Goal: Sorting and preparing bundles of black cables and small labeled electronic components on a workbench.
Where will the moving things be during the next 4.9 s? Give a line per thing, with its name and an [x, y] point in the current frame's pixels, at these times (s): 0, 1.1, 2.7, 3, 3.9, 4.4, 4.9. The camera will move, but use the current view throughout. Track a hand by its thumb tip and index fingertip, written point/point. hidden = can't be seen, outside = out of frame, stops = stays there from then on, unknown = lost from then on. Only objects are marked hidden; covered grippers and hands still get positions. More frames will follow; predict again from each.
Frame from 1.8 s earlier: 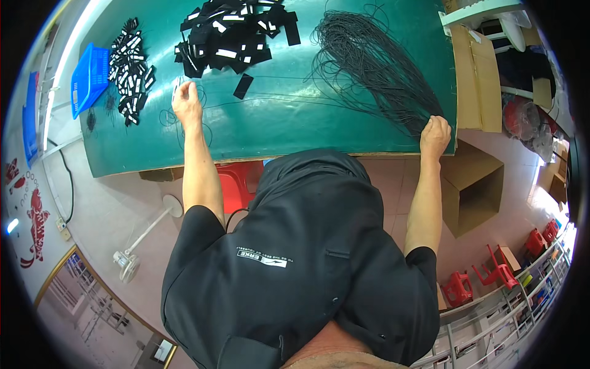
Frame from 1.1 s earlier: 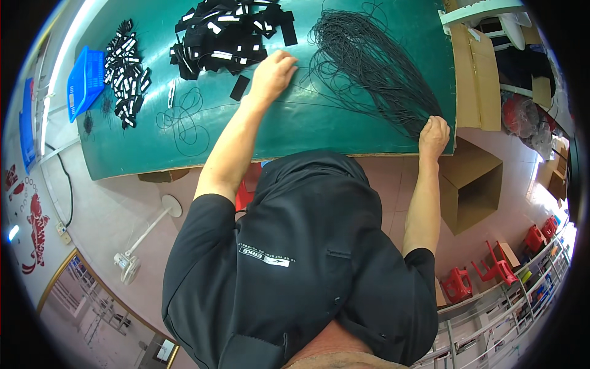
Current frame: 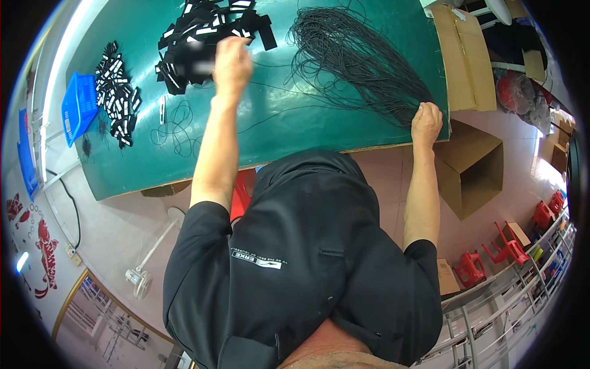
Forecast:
single black cord strand: [244, 55] [187, 43] [188, 44] [174, 48] [181, 44] [255, 52] [257, 48]
left hand: [246, 51]/[245, 42] [180, 34]/[175, 29] [182, 30]/[178, 29] [162, 40]/[158, 36] [172, 34]/[169, 34] [255, 52]/[255, 43] [263, 46]/[261, 43]

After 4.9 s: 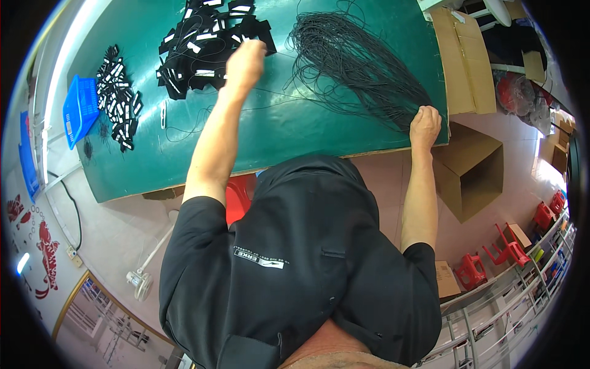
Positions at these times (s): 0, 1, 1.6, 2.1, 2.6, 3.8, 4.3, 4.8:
single black cord strand: [258, 54] [244, 52] [244, 50] [154, 61] [286, 63] [286, 63] [220, 44] [221, 73]
left hand: [264, 52]/[262, 49] [241, 49]/[240, 41] [245, 48]/[243, 46] [124, 62]/[119, 59] [288, 64]/[287, 60] [287, 67]/[288, 60] [203, 43]/[202, 41] [147, 66]/[138, 61]

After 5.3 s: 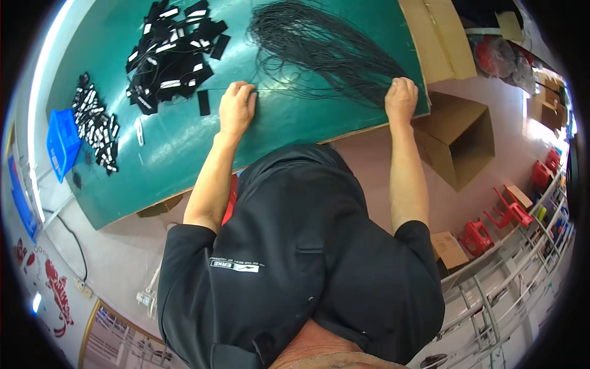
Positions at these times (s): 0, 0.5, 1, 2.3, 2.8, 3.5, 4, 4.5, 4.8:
single black cord strand: [251, 90] [243, 91] [236, 101] [250, 104] [269, 96] [269, 103] [270, 105] [277, 103] [281, 104]
left hand: [254, 94]/[253, 87] [244, 93]/[243, 90] [233, 104]/[231, 102] [245, 108]/[244, 101] [269, 103]/[269, 96] [265, 106]/[266, 101] [264, 109]/[266, 103] [266, 108]/[269, 103] [273, 109]/[276, 104]
right hand: [395, 81]/[395, 80] [395, 81]/[396, 79] [394, 82]/[395, 79] [397, 91]/[397, 86] [398, 93]/[398, 87] [397, 92]/[398, 86] [396, 92]/[397, 86] [322, 103]/[322, 98] [338, 105]/[337, 101]

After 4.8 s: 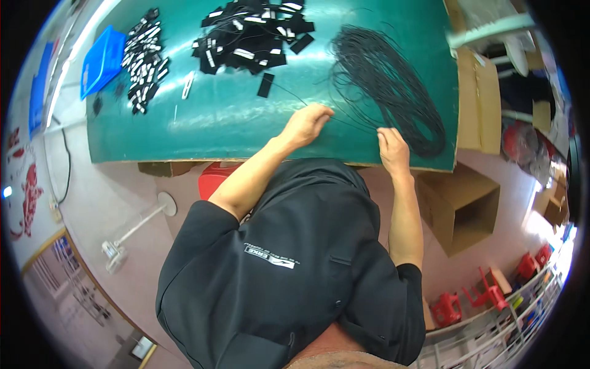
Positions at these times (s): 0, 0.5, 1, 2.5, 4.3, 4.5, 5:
small white thread snips: [188, 85] [188, 85] [193, 80] [395, 143] [402, 151] stops
single black cord strand: [334, 114] [317, 120] [316, 118] [326, 109] [324, 108] [323, 109] [317, 105]
left hand: [326, 116]/[330, 113] [278, 102]/[278, 96] [196, 87]/[189, 87] [369, 144]/[371, 136] [376, 136]/[372, 135] [377, 137]/[372, 136] [373, 134]/[369, 134]
right hand: [382, 135]/[381, 131] [383, 136]/[382, 133] [384, 137]/[384, 135] [385, 137]/[380, 135] [385, 144]/[374, 149] stops

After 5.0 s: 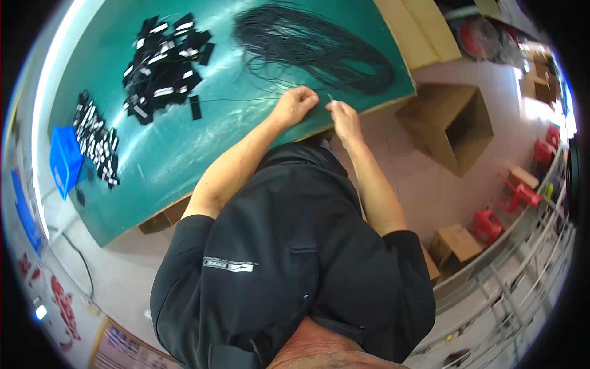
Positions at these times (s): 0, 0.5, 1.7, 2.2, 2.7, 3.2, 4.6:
small white thread snips: [333, 101] [302, 107] [283, 104] stops
single black cord strand: [249, 100] [203, 126] [168, 130] stops
left hand: [317, 99]/[315, 101] [148, 128]/[150, 128] [325, 84]/[330, 73] [365, 91]/[369, 79] [364, 91]/[368, 80] [366, 95]/[369, 82] [367, 79]/[367, 78]
right hand: [335, 103]/[329, 109] [303, 112]/[306, 101] [378, 70]/[389, 62] [376, 72]/[382, 68] [380, 75]/[384, 72] [378, 75]/[383, 73] [379, 81]/[384, 77]

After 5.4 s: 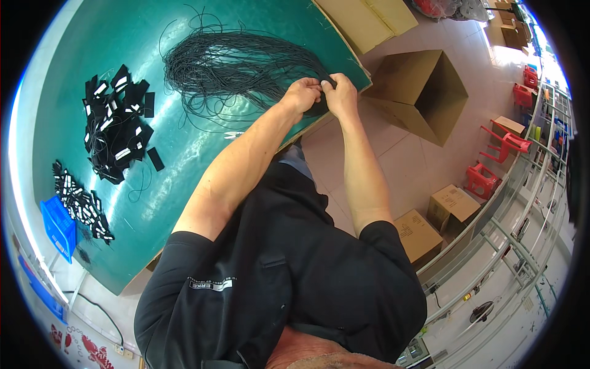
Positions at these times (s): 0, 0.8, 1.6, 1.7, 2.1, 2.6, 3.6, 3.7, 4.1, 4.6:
bundle of black cords: [245, 70] [245, 70] [244, 71] [243, 71] [247, 73] [249, 72] [263, 78] stops
left hand: [319, 94]/[320, 85] [316, 94]/[316, 86] [322, 93]/[319, 89] [320, 90]/[315, 89] [310, 87]/[308, 89] [321, 98]/[317, 90] [304, 115]/[314, 100] [304, 114]/[314, 100] [310, 117]/[320, 106] [311, 119]/[322, 108]
right hand: [324, 83]/[332, 77] [322, 85]/[328, 79] [328, 95]/[326, 82] [325, 99]/[322, 85] [336, 94]/[336, 87] [345, 101]/[343, 99] [332, 109]/[332, 108] [333, 111]/[334, 111] [334, 114]/[336, 110] [328, 108]/[330, 104]

